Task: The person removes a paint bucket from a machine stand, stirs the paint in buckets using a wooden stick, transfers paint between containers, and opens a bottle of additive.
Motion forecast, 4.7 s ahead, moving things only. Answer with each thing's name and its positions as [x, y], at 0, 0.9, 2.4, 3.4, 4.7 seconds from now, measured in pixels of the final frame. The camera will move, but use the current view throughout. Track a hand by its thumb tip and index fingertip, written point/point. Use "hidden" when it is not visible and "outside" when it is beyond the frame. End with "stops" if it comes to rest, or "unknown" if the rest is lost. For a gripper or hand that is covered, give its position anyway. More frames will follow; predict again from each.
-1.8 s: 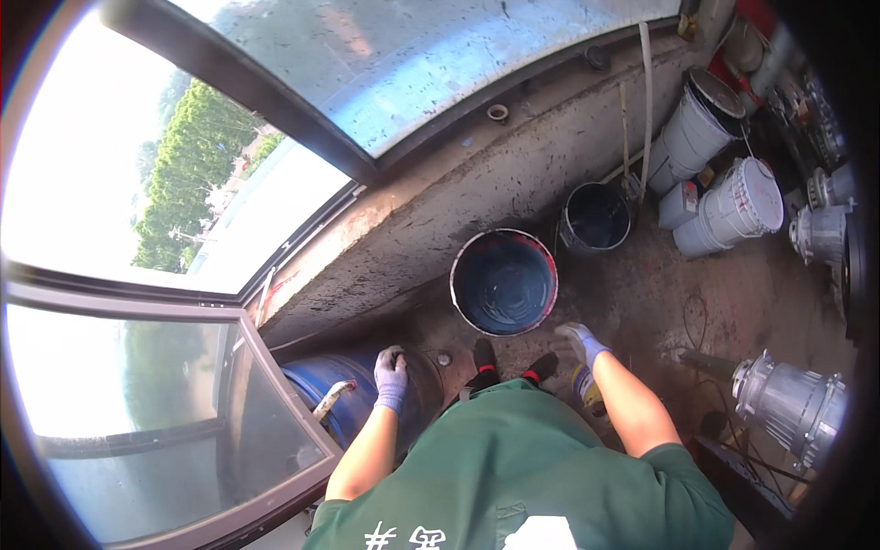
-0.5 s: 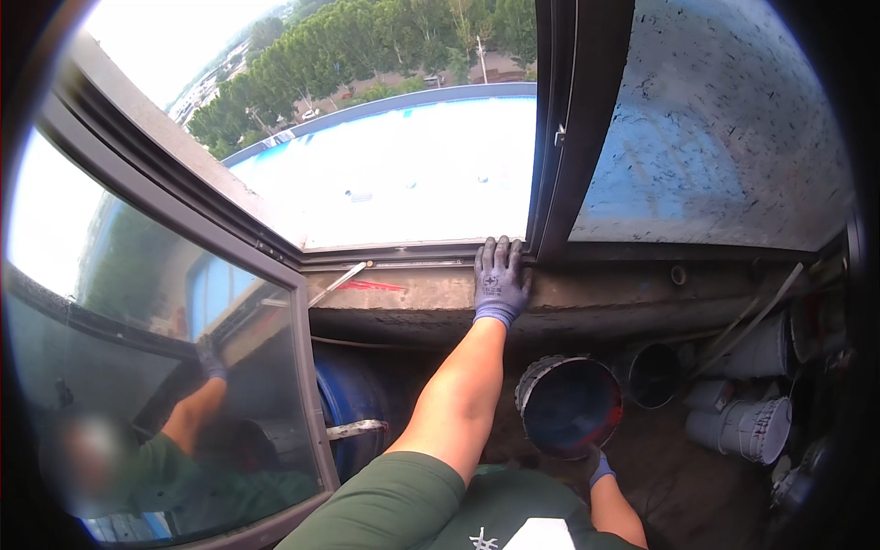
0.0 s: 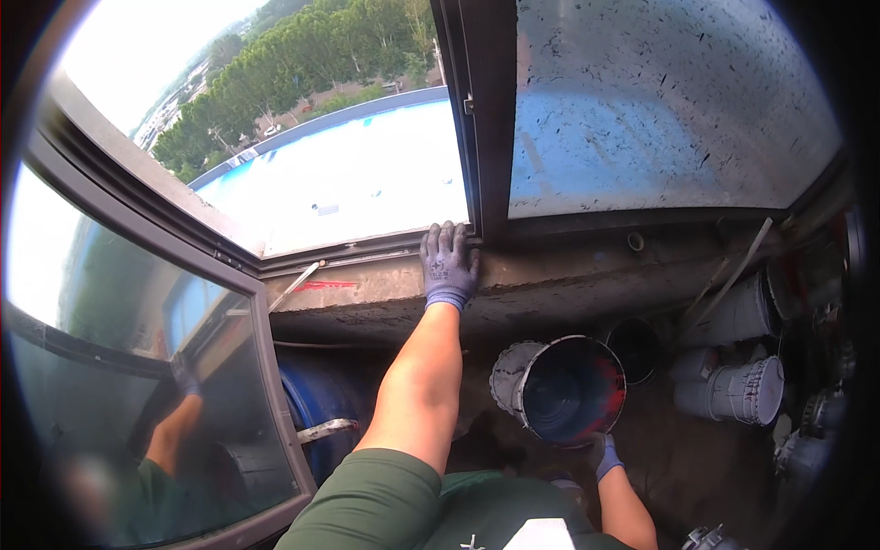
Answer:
open paint bucket with red-stained rim: [567, 389] [634, 458] [610, 441] [554, 361] [574, 360]
left hand: [474, 252]/[460, 224] [469, 243]/[464, 222] [462, 241]/[456, 223] [446, 245]/[436, 226] [461, 232]/[455, 216]
right hand: [584, 432]/[578, 424] [615, 483]/[610, 485] [590, 477]/[584, 475] [548, 399]/[550, 401] [557, 538]/[553, 540]

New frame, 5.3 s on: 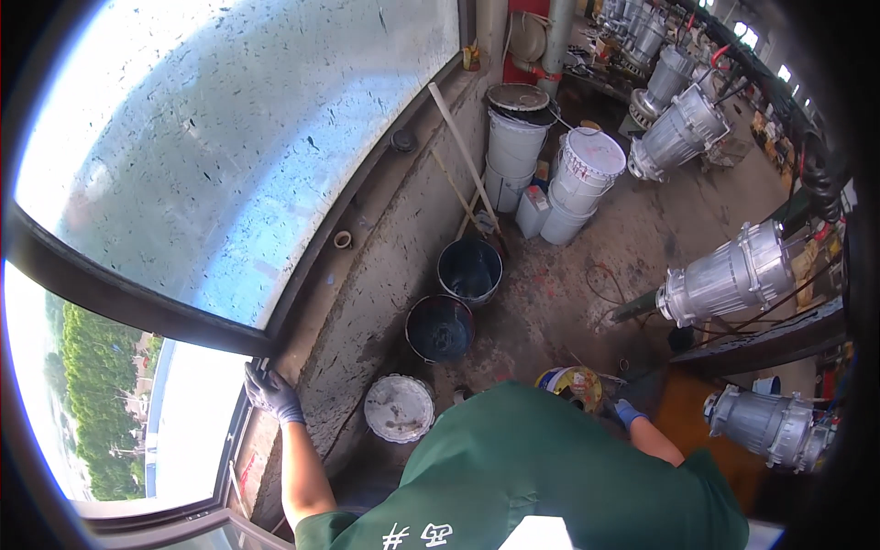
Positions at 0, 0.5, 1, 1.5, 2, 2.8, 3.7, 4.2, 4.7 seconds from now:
wooden stirring stick with red band: [457, 190] [457, 190] [457, 190] [452, 194] [538, 214] [594, 234] [596, 229] [521, 212] [491, 217]
left hand: [269, 370]/[245, 363] [336, 288]/[322, 270] [331, 291]/[308, 272] [329, 291]/[306, 273] [332, 289]/[310, 271] [338, 279]/[315, 261] stops
right hand: [605, 412]/[602, 409] [600, 391]/[597, 383] [525, 269]/[528, 260] [442, 200]/[450, 193] [525, 217]/[535, 218] [608, 229]/[611, 229] [627, 222]/[624, 219] [523, 220]/[518, 217] [494, 230]/[491, 229]

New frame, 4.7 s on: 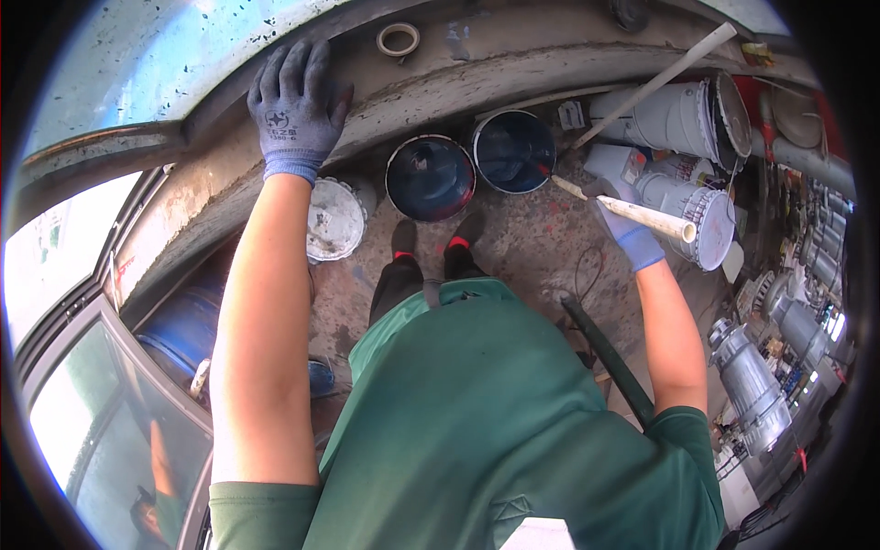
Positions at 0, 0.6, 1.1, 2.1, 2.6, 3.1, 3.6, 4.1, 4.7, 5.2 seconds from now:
wooden stirring stick with red band: [609, 203] [583, 156] [606, 195] [589, 176] [603, 201] [604, 135] [624, 150] [621, 149] [621, 150] [609, 161]
right hand: [590, 200]/[589, 193] [563, 156]/[560, 148] [592, 191]/[592, 190] [572, 182]/[568, 171] [628, 225]/[616, 210] [601, 136]/[601, 134] [620, 151]/[621, 148] [613, 156]/[615, 153] [615, 160]/[620, 155] [608, 164]/[611, 162]

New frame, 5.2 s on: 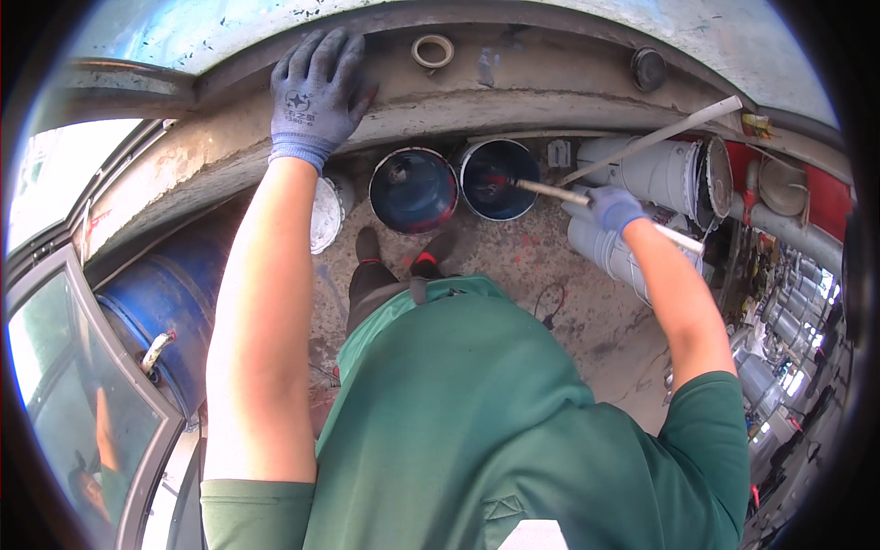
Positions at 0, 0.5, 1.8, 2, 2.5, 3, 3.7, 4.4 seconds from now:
wooden stirring stick with red band: [591, 202] [580, 223] [591, 227] [559, 270] [531, 252] [511, 228] [510, 260] [501, 250]
right hand: [591, 205]/[594, 204] [578, 222]/[580, 222] [588, 232]/[589, 226] [550, 269]/[553, 268] [534, 241]/[528, 243] [517, 215]/[516, 213] [500, 264]/[502, 267] [496, 240]/[494, 244]

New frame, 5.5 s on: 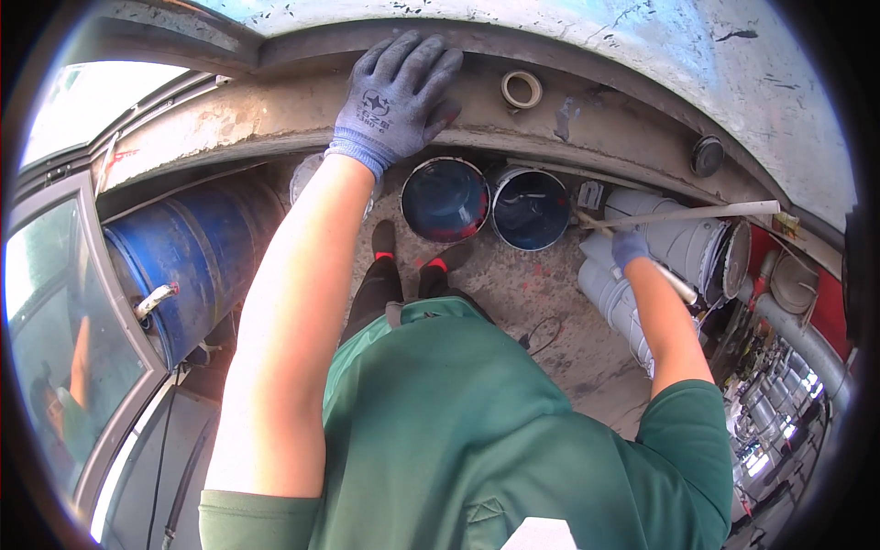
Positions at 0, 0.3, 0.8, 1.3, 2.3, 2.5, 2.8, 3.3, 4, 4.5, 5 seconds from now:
wooden stirring stick with red band: [622, 243] [584, 257] [615, 254] [621, 234] [613, 243] [613, 273] [583, 256] [574, 274] [583, 260] [584, 256] [571, 245]
right hand: [616, 243]/[617, 244] [578, 257]/[579, 257] [620, 263]/[623, 260] [629, 240]/[631, 240] [613, 246]/[616, 237] [615, 275]/[620, 272] [580, 256]/[580, 257] [574, 276]/[581, 277] [581, 268]/[581, 270] [581, 253]/[580, 261] [569, 233]/[567, 237]

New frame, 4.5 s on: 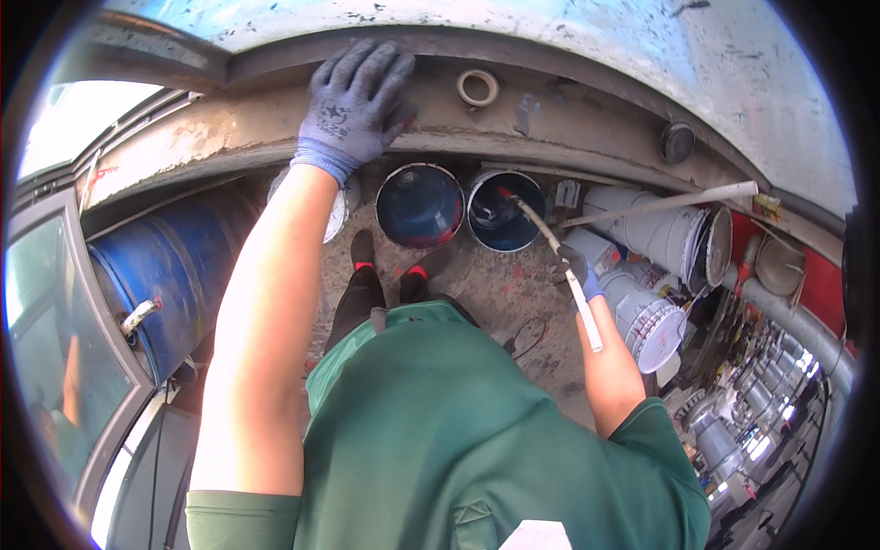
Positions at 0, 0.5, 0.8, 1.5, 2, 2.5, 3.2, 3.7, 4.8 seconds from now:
wooden stirring stick with red band: [561, 253] [547, 243] [544, 294] [522, 299] [531, 274] [519, 357] [483, 427] [478, 428] [478, 413]
left hand: [406, 107]/[414, 57] [404, 103]/[411, 56] [399, 105]/[406, 57] [397, 101]/[407, 54] [402, 102]/[410, 55] [419, 104]/[439, 58] [254, 110]/[245, 75] [232, 106]/[229, 78] [241, 112]/[233, 82]
right hand: [558, 250]/[558, 258] [544, 230]/[543, 235] [543, 289]/[540, 293] [519, 290]/[516, 293] [532, 257]/[528, 262] [528, 351]/[520, 351] [490, 453]/[474, 450] [485, 453]/[472, 441] [485, 438]/[474, 432]

